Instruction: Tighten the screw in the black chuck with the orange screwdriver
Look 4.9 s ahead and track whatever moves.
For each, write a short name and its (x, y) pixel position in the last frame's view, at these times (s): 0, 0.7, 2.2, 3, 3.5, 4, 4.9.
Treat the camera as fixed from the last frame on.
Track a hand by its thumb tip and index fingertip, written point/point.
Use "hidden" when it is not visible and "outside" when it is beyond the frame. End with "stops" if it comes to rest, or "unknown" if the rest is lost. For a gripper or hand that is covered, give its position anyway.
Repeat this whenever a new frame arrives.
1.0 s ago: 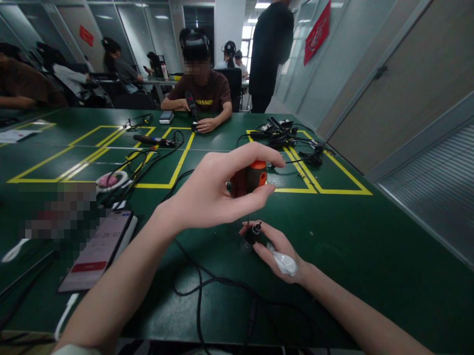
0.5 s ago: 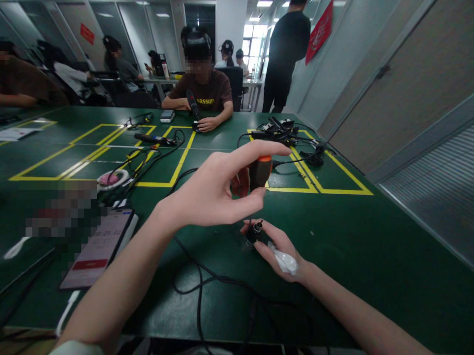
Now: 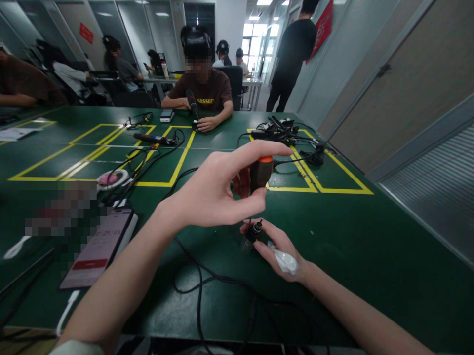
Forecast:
orange and black screwdriver: (258, 182) (257, 182) (253, 184) (256, 188) (274, 210) (273, 203) (262, 189)
left hand: (259, 193)/(289, 159) (263, 190)/(287, 155) (268, 174)/(266, 176) (280, 180)/(285, 174) (286, 197)/(313, 176) (273, 206)/(318, 169) (276, 189)/(284, 165)

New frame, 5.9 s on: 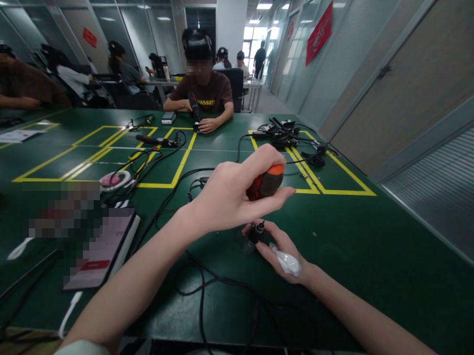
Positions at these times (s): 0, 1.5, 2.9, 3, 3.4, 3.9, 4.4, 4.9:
orange and black screwdriver: (264, 191) (264, 185) (262, 193) (266, 199) (254, 186) (269, 203) (258, 190) (258, 193)
left hand: (290, 193)/(278, 176) (274, 199)/(280, 160) (283, 192)/(279, 180) (282, 205)/(294, 184) (277, 193)/(263, 179) (295, 194)/(299, 180) (294, 188)/(280, 171) (268, 193)/(296, 169)

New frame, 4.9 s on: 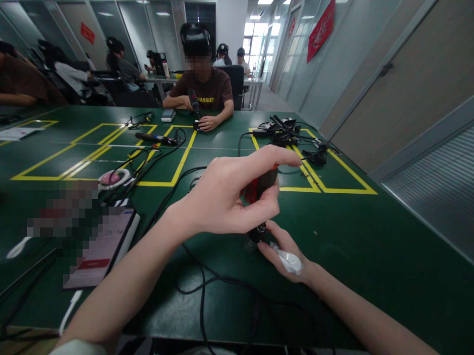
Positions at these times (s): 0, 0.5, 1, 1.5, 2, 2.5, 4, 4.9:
orange and black screwdriver: (260, 191) (262, 191) (264, 194) (273, 203) (269, 198) (270, 197) (273, 194) (266, 192)
left hand: (270, 191)/(299, 168) (295, 196)/(291, 172) (278, 190)/(289, 182) (295, 194)/(303, 181) (300, 197)/(298, 172) (283, 192)/(297, 167) (293, 193)/(300, 167) (289, 188)/(297, 176)

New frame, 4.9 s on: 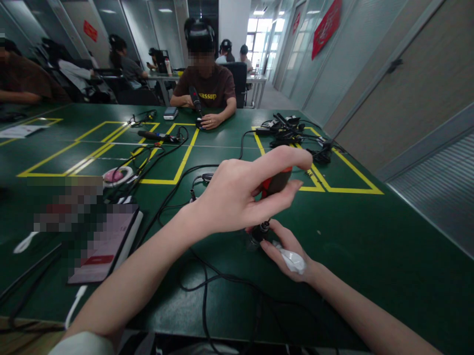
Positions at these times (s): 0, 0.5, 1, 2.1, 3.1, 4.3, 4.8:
left hand: (294, 186)/(303, 174) (289, 190)/(302, 175) (292, 188)/(305, 165) (284, 182)/(292, 170) (297, 189)/(313, 159) (286, 176)/(318, 164) (294, 180)/(315, 166)

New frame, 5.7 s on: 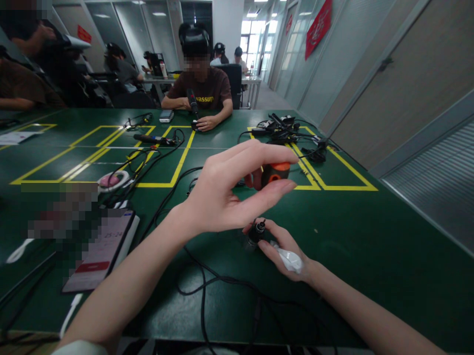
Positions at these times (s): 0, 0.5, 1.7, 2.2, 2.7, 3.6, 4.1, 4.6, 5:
orange and black screwdriver: (270, 186) (270, 187) (257, 192) (254, 193) (256, 191) (258, 189) (261, 188) stops
left hand: (294, 190)/(295, 167) (298, 189)/(299, 171) (291, 188)/(267, 189) (290, 186)/(259, 194) (294, 190)/(282, 181) (282, 183)/(298, 174) (275, 183)/(312, 163) (293, 189)/(310, 169) (274, 180)/(319, 161)
right hand: (257, 241)/(244, 225) (254, 242)/(243, 226) (249, 248)/(239, 223) stops

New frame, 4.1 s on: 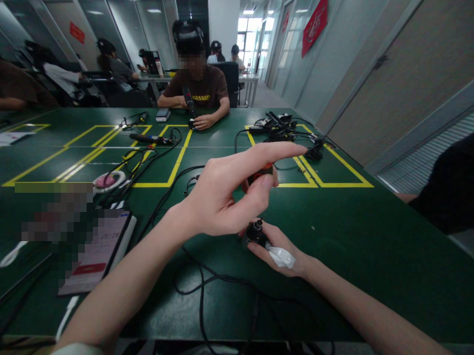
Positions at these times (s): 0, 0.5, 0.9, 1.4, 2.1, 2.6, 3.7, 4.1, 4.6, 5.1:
orange and black screwdriver: (257, 186) (261, 185) (260, 185) (264, 184) (270, 184) stops
left hand: (271, 181)/(308, 160) (289, 186)/(306, 167) (270, 177)/(315, 158) (283, 189)/(308, 167) (285, 188)/(312, 168) (282, 180)/(300, 169) (258, 190)/(298, 174) (255, 189)/(299, 171) (259, 189)/(293, 168) (271, 188)/(288, 161)

